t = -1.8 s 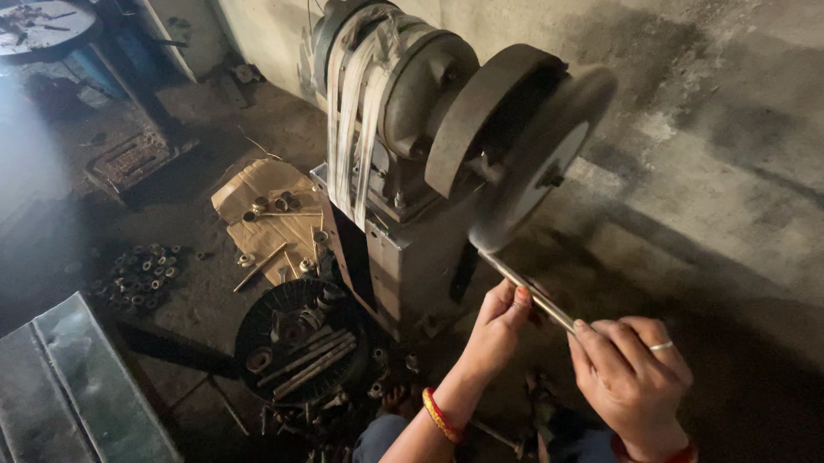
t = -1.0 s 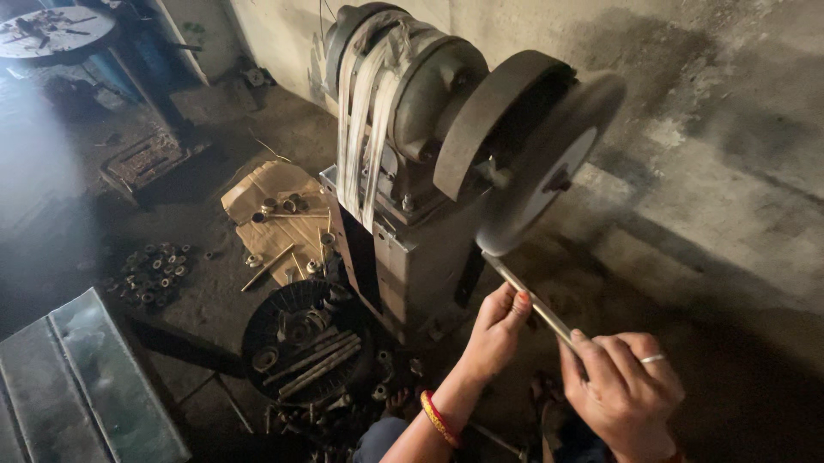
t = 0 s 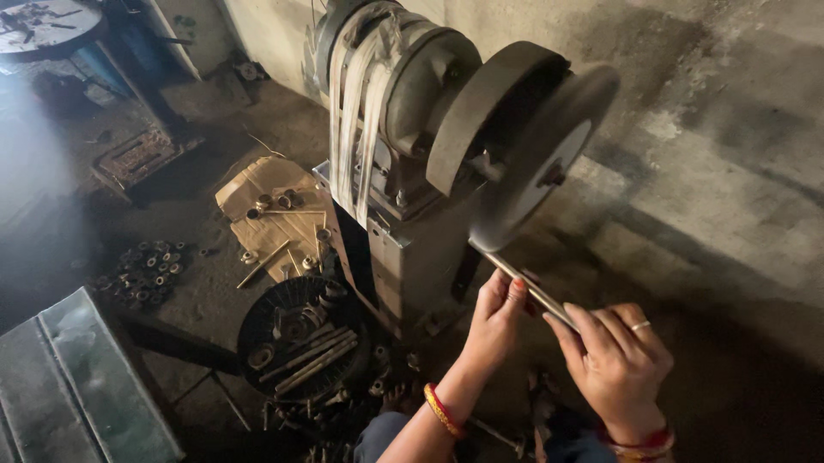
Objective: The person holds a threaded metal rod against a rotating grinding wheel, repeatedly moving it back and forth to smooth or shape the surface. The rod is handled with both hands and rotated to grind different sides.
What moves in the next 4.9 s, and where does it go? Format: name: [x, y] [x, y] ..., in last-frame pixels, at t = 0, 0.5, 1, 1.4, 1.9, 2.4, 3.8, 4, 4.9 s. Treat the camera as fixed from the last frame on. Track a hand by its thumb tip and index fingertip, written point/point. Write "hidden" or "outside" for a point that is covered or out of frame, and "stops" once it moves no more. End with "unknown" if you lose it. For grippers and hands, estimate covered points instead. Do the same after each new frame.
left hand: [524, 273]/[537, 276] [509, 265]/[524, 269] [522, 275]/[536, 282] [517, 273]/[533, 281] [532, 284]/[542, 292] [525, 276]/[537, 282] [525, 278]/[536, 286] [529, 285]/[540, 294] [519, 276]/[532, 285]
right hand: [554, 316]/[571, 306] [541, 303]/[557, 302] [551, 314]/[570, 312] [546, 312]/[566, 312] [561, 319]/[580, 323] [555, 317]/[572, 316] [558, 320]/[574, 325] [563, 321]/[579, 325] [555, 316]/[572, 314]

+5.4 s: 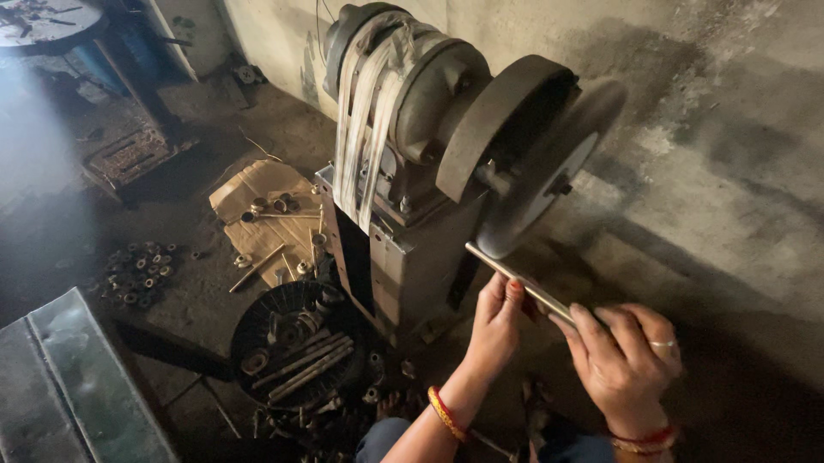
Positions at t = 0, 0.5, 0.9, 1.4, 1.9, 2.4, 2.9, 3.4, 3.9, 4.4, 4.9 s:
threaded metal rod: [528, 287] [541, 295] [536, 295] [536, 297] [534, 300] [534, 305] [533, 307] [526, 295] [523, 288] [536, 302] [543, 309]
left hand: [518, 274]/[536, 282] [535, 282]/[550, 291] [530, 280]/[544, 291] [531, 283]/[545, 297] [525, 285]/[540, 300] [527, 288]/[540, 303] [525, 287]/[535, 303] [518, 278]/[533, 293] [527, 276]/[545, 289] [546, 297]/[557, 309] [554, 307]/[563, 314]
right hand: [561, 315]/[576, 307] [570, 320]/[590, 318] [563, 324]/[589, 320] [570, 331]/[587, 323] [564, 331]/[581, 327] [559, 337]/[581, 334] [554, 336]/[580, 337] [552, 327]/[573, 324] [545, 312]/[565, 308] [569, 328]/[587, 325] [574, 339]/[597, 338]

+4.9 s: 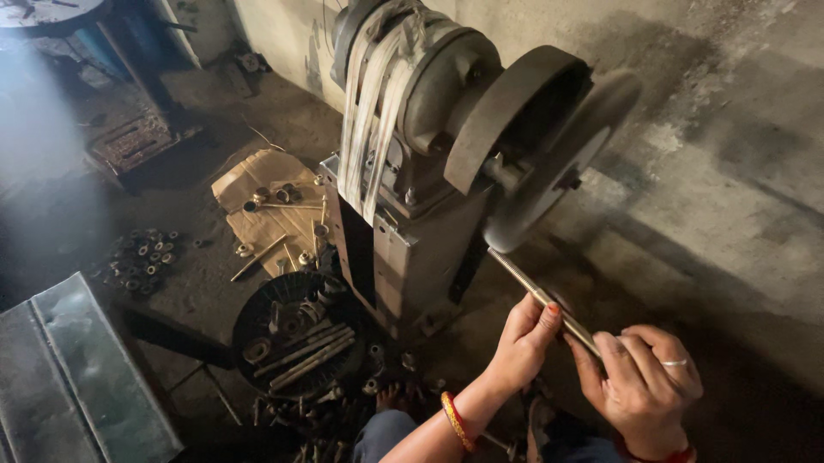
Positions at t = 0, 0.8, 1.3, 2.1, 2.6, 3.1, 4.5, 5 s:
threaded metal rod: [547, 302] [544, 299] [548, 303] [541, 297] [534, 286] [539, 292] [526, 283] [545, 300]
left hand: [558, 301]/[567, 308] [553, 299]/[562, 303] [558, 301]/[563, 310] [551, 292]/[557, 306] [545, 274]/[552, 290] [550, 278]/[555, 293] [534, 270]/[541, 278] [558, 298]/[561, 305]
right hand: [578, 334]/[601, 333] [570, 328]/[596, 328] [576, 332]/[598, 340] [568, 327]/[592, 323] [557, 314]/[584, 312] [562, 316]/[587, 319] [546, 317]/[568, 310] [579, 330]/[596, 332]

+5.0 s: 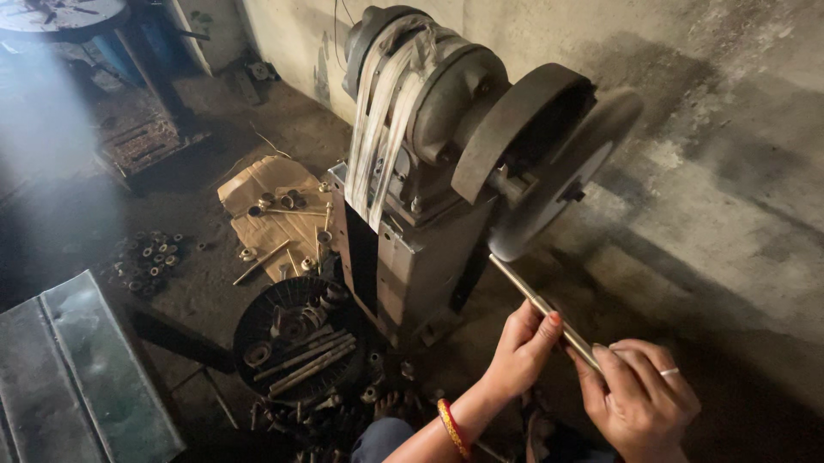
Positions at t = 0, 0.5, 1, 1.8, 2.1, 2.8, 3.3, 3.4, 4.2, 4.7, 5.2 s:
threaded metal rod: [547, 313] [556, 318] [535, 293] [537, 300] [546, 308] [553, 305] [556, 307] [556, 307] [520, 310] [482, 297] [482, 271]
left hand: [561, 311]/[563, 318] [565, 317]/[567, 322] [544, 281]/[547, 288] [545, 293]/[546, 300] [556, 301]/[553, 308] [563, 307]/[562, 314] [571, 310]/[569, 315] [574, 311]/[568, 316] [536, 324]/[532, 317] [496, 260]/[498, 278] [491, 249]/[475, 270]
right hand: [581, 344]/[598, 346] [584, 352]/[607, 355] [557, 323]/[577, 328] [563, 329]/[580, 347] [570, 339]/[594, 361] [579, 342]/[602, 338] [590, 342]/[597, 344] [592, 344]/[593, 349] [523, 344]/[512, 335] [486, 269]/[474, 246] [489, 255]/[476, 226]

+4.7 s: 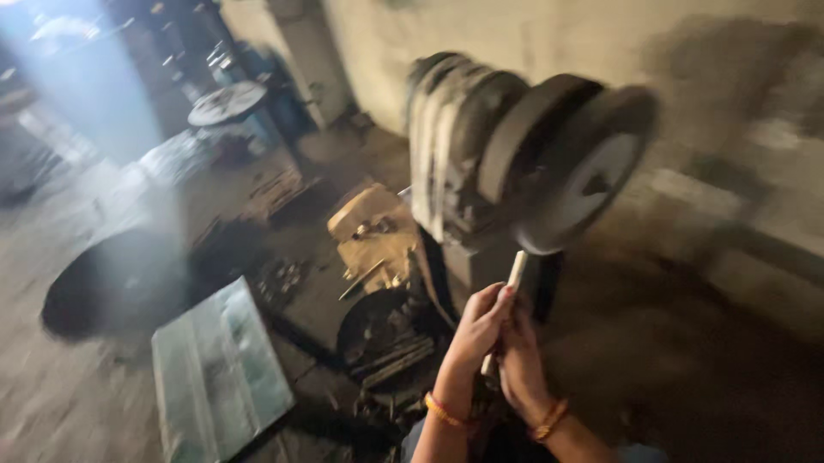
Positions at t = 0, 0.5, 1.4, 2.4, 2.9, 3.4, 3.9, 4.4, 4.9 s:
threaded metal rod: [503, 313] [508, 289] [514, 287] [514, 285] [520, 285] [528, 281] [545, 293] [540, 278] [584, 255]
left hand: [517, 278]/[523, 295] [518, 267]/[508, 288] [522, 268]/[511, 285] [523, 266]/[511, 286] [527, 268]/[519, 288] [540, 265]/[531, 282] [542, 282]/[562, 278] [523, 248]/[555, 258] [522, 221]/[528, 205]
right hand: [499, 286]/[493, 265] [505, 273]/[496, 246] [513, 272]/[490, 257] [513, 275]/[491, 261] [519, 277]/[497, 263] [523, 271]/[503, 258] [541, 285]/[535, 273] [562, 317]/[564, 285] [631, 280]/[636, 264]

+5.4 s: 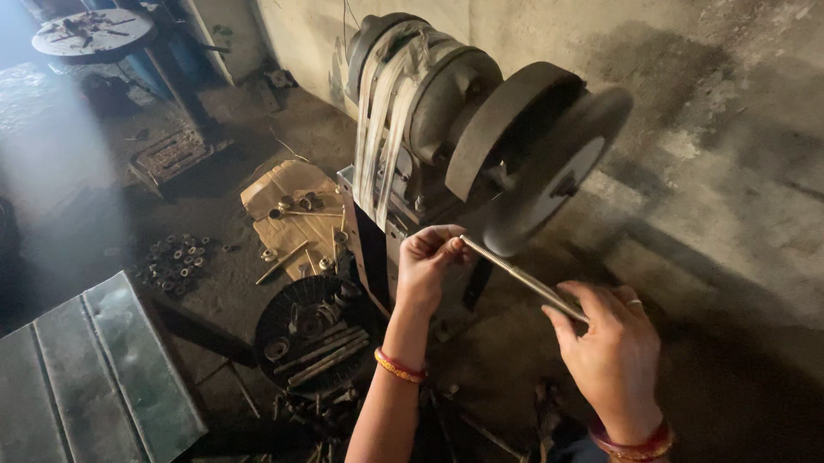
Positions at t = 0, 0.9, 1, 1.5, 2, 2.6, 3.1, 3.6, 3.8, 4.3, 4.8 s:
threaded metal rod: [523, 278] [511, 261] [509, 260] [513, 260] [524, 264] [519, 262] [524, 261] [524, 262] [514, 257] [518, 258] [525, 261]
left hand: [469, 223]/[472, 216] [456, 207]/[461, 198] [455, 205]/[458, 196] [460, 211]/[464, 204] [465, 210]/[471, 207] [463, 205]/[468, 205] [466, 204]/[470, 204] [468, 205]/[472, 206] [459, 200]/[463, 201] [459, 198]/[463, 201] [466, 199]/[470, 203]
right hand: [547, 303]/[565, 289] [530, 282]/[550, 275] [528, 281]/[549, 279] [532, 280]/[552, 277] [540, 282]/[557, 279] [539, 277]/[548, 276] [541, 283]/[554, 280] [543, 283]/[554, 278] [536, 280]/[544, 280] [534, 278]/[548, 273] [538, 282]/[554, 277]

